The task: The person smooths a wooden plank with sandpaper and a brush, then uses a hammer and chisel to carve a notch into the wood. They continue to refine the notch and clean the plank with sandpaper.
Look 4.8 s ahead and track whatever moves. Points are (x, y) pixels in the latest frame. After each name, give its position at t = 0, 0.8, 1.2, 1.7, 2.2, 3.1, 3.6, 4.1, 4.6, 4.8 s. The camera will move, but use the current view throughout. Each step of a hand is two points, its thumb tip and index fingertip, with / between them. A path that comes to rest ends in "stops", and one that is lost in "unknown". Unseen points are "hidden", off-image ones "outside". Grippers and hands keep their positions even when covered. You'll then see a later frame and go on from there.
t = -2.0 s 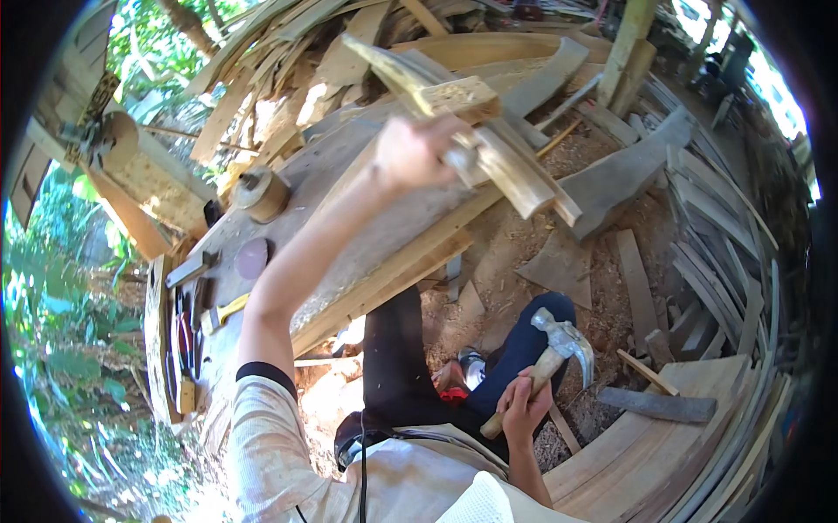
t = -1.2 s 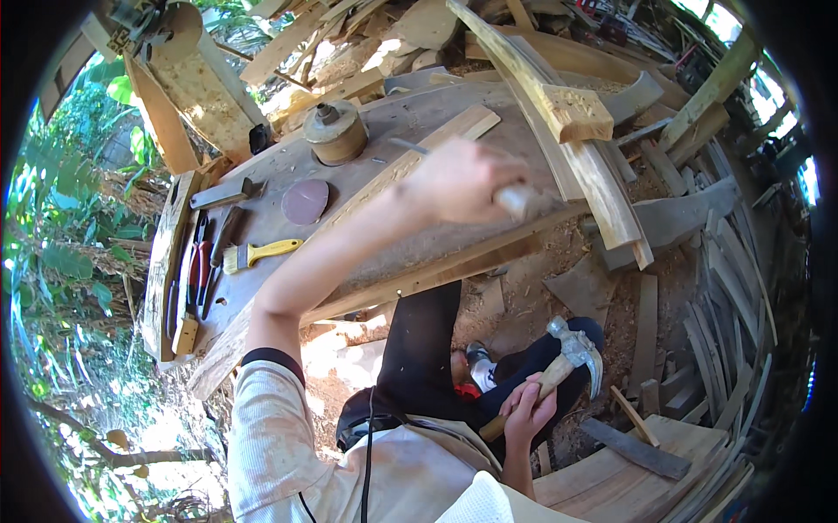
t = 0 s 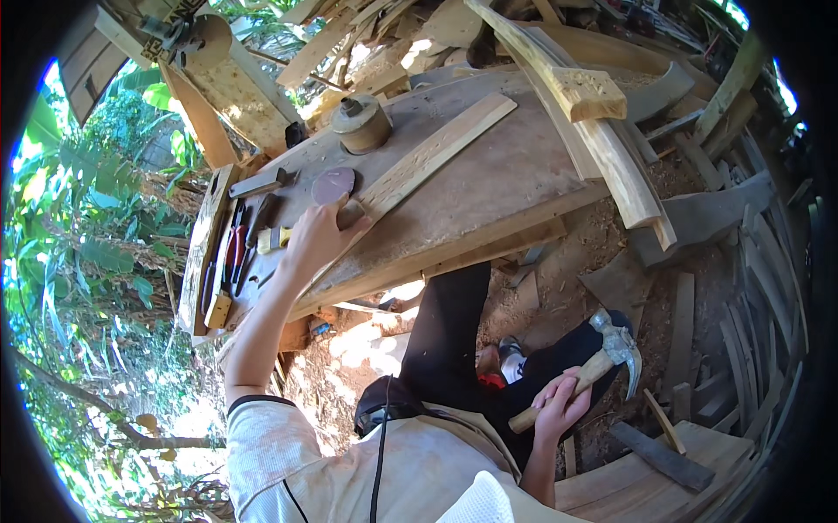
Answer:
wooden-handled chisel: (312, 241) (305, 234) (386, 203) (453, 176) (448, 159) (445, 162) (449, 165) (454, 171) stops
claw hammer: (580, 378) (576, 374) (576, 373) (570, 365) (567, 323) (529, 260) (525, 267) (546, 294) (530, 276) (518, 270)
long flat wooden plank: (367, 212) (340, 212) (329, 198) stops
left hand: (367, 218)/(343, 202) (354, 203)/(332, 188) (442, 202)/(414, 199) (484, 196)/(471, 185) (484, 175)/(468, 169) (484, 180)/(473, 175) (480, 185)/(471, 178) (481, 190)/(473, 183) stops
right hand: (570, 376)/(565, 371) (570, 373)/(563, 366) (567, 370)/(561, 367) (557, 365)/(551, 363) (552, 324)/(549, 312) (514, 268)/(514, 267) (509, 278)/(506, 282) (530, 290)/(522, 294) (514, 280)/(509, 289) (513, 278)/(506, 286)

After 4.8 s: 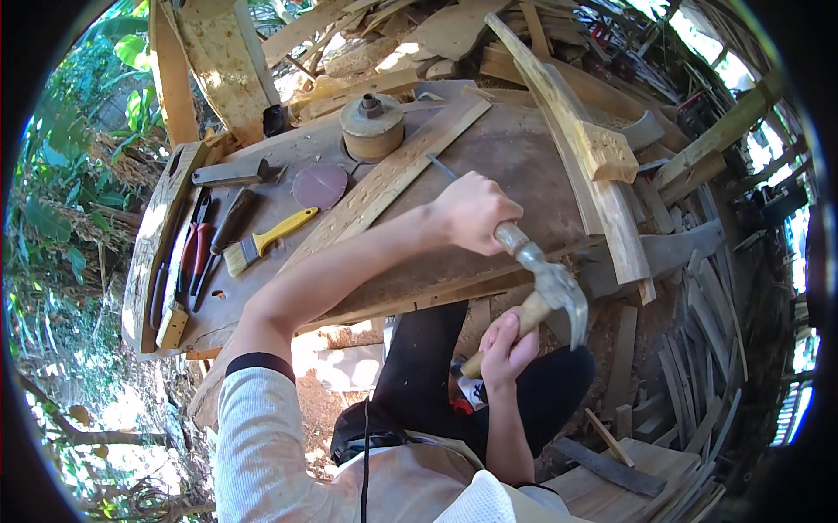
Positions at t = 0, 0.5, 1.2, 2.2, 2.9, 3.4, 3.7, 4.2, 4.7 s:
wooden-handled chisel: (477, 205) (479, 206) (423, 105) (477, 182) (478, 185) (478, 195) (475, 195) (421, 101) (455, 131)
claw hammer: (526, 315) (543, 334) (538, 334) (543, 325) (532, 324) (543, 317) (551, 319) (538, 318) (542, 317)
left hand: (504, 236)/(499, 226) (501, 232)/(499, 223) (448, 89)/(438, 100) (502, 212)/(493, 201) (501, 212)/(493, 202) (498, 223)/(495, 214) (495, 223)/(490, 212) (450, 97)/(442, 104) (482, 150)/(470, 145)
right hand: (522, 324)/(511, 329) (524, 329)/(512, 335) (531, 335)/(512, 339) (523, 316)/(513, 310) (513, 307)/(503, 311) (538, 320)/(521, 319) (544, 322)/(528, 320) (533, 319)/(515, 316) (545, 324)/(524, 316)

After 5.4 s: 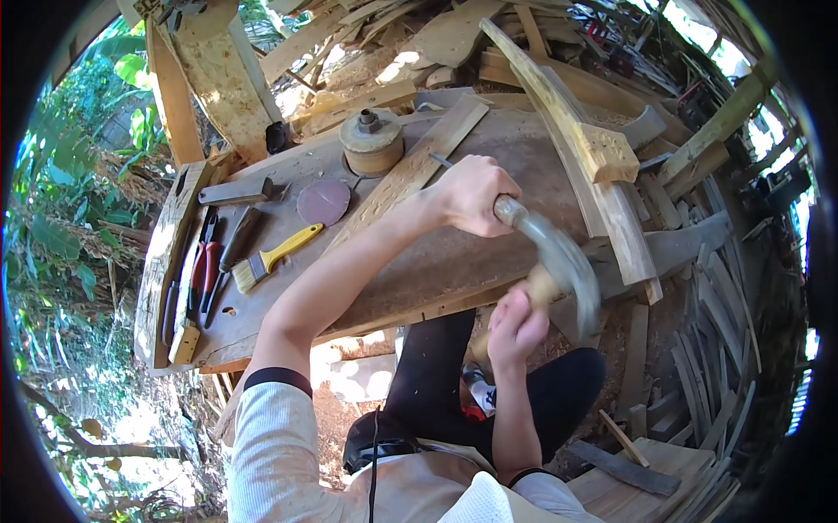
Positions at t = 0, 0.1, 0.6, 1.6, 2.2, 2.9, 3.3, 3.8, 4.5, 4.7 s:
wooden-handled chisel: (474, 187) (480, 189) (483, 193) (420, 111) (461, 215) (443, 280) (448, 264) (445, 264) (446, 260) (411, 222)
claw hammer: (534, 294) (559, 329) (550, 332) (564, 326) (574, 326) (561, 323) (560, 408) (533, 406) (498, 400) (512, 391)
left hand: (509, 219)/(496, 206) (509, 219)/(497, 207) (505, 221)/(494, 210) (438, 110)/(429, 113) (511, 235)/(471, 231) (481, 306)/(461, 302) (480, 290)/(472, 283) (478, 294)/(475, 283) (479, 291)/(473, 284) (441, 216)/(433, 220)
right hand: (534, 306)/(516, 313) (535, 304)/(518, 309) (529, 310)/(516, 311) (565, 323)/(540, 325) (573, 328)/(550, 326) (565, 326)/(539, 324) (544, 416)/(537, 379) (509, 393)/(498, 388) (479, 395)/(479, 393) (495, 389)/(493, 391)

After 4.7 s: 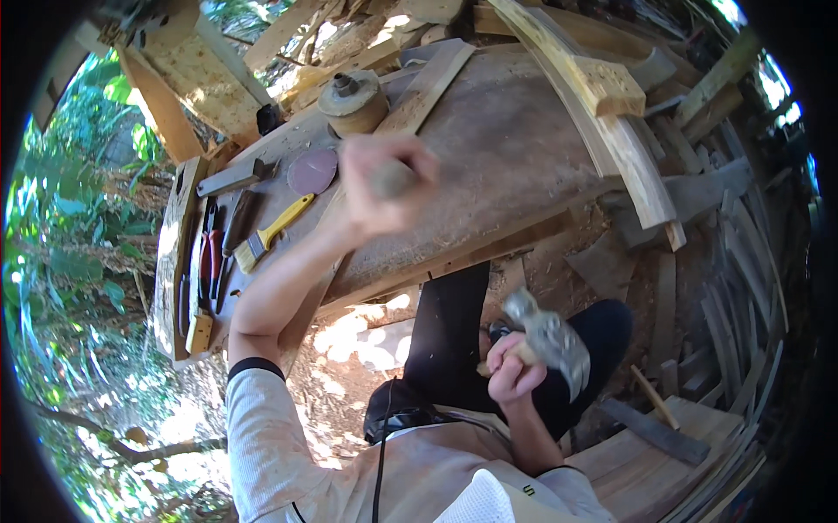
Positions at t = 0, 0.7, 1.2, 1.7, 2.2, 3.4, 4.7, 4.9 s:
wooden-handled chisel: (390, 177) (391, 179) (430, 214) (431, 216) (433, 217) (307, 162) (418, 226) (424, 221)
claw hammer: (528, 350) (525, 357) (516, 359) (515, 329) (513, 341) (530, 335) (558, 420) (501, 346)
left hand: (421, 166)/(414, 171) (430, 172)/(410, 184) (473, 233)/(454, 233) (484, 240)/(460, 239) (482, 254)/(467, 245) (345, 136)/(326, 163) (449, 268)/(443, 257) (449, 259)/(447, 249)
right hand: (509, 349)/(507, 351) (512, 360)/(508, 358) (491, 342)/(488, 336) (496, 352)/(499, 343) (489, 345)/(489, 343) (516, 339)/(510, 345) (519, 411)/(522, 398) (483, 350)/(493, 346)

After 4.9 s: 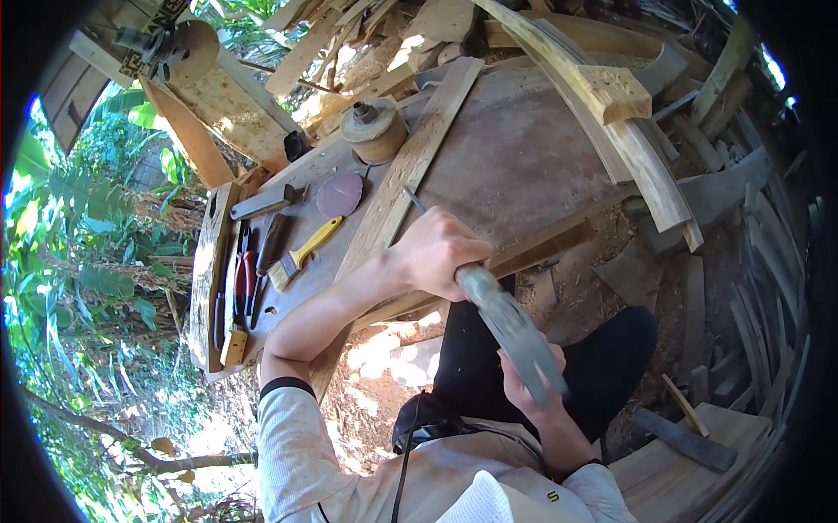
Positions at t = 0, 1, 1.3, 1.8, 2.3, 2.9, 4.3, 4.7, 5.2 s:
claw hammer: (522, 356) (549, 403) (542, 387) (521, 392) (517, 377) (532, 357) (569, 426) (518, 359) (516, 354)
left hand: (470, 273)/(467, 265) (480, 288)/(468, 278) (478, 265)/(461, 263) (469, 251)/(450, 251) (468, 249)/(449, 250) (473, 261)/(457, 256) (477, 282)/(474, 274) (480, 277)/(471, 270) (479, 276)/(471, 267)
right hand: (504, 360)/(515, 355) (517, 387)/(517, 376) (503, 365)/(513, 360) (494, 365)/(499, 356) (491, 359)/(492, 349) (511, 346)/(513, 349) (538, 409)/(541, 402) (502, 362)/(512, 356) (502, 360)/(502, 358)

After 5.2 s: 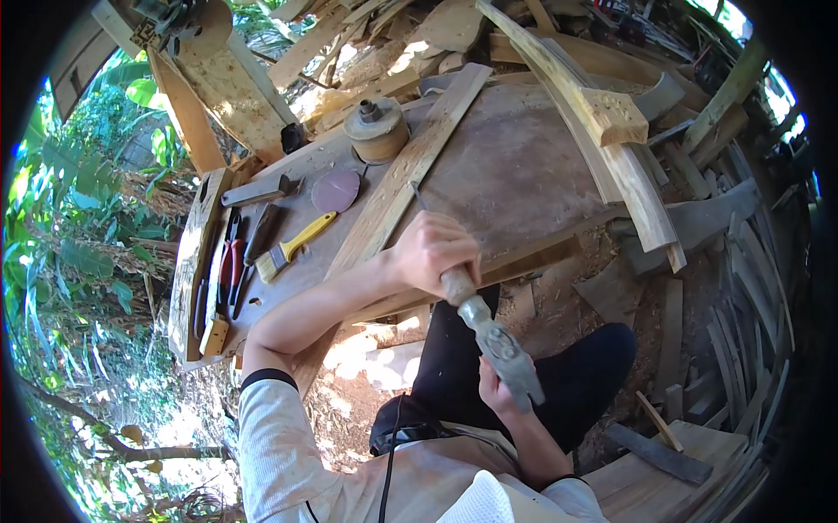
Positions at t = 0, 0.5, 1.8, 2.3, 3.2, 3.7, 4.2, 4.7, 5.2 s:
wooden-handled chisel: (439, 242) (425, 240) (280, 198) (290, 205) (290, 205) (290, 205) hidden hidden hidden
claw hammer: (500, 361) (519, 373) (559, 356) (537, 351) (253, 272) (243, 278) (260, 339) stops
round purple sandpaper disc: (335, 191) (335, 191) (335, 191) (335, 191) (335, 191) (335, 191) (335, 191) (355, 180) (354, 187)
left hand: (472, 281)/(465, 272) (446, 234)/(432, 245) (306, 200)/(297, 181) (462, 391)/(463, 330) (258, 240)/(239, 242) (256, 245)/(237, 247) (336, 189)/(310, 170) (362, 178)/(344, 180) (370, 173)/(369, 180)
right hand: (487, 366)/(486, 364) (488, 377)/(490, 370) (555, 341)/(536, 338) (509, 362)/(514, 333) (470, 373)/(471, 337) (487, 360)/(487, 331) (481, 358)/(479, 332) (482, 351)/(477, 327) (484, 348)/(490, 318)

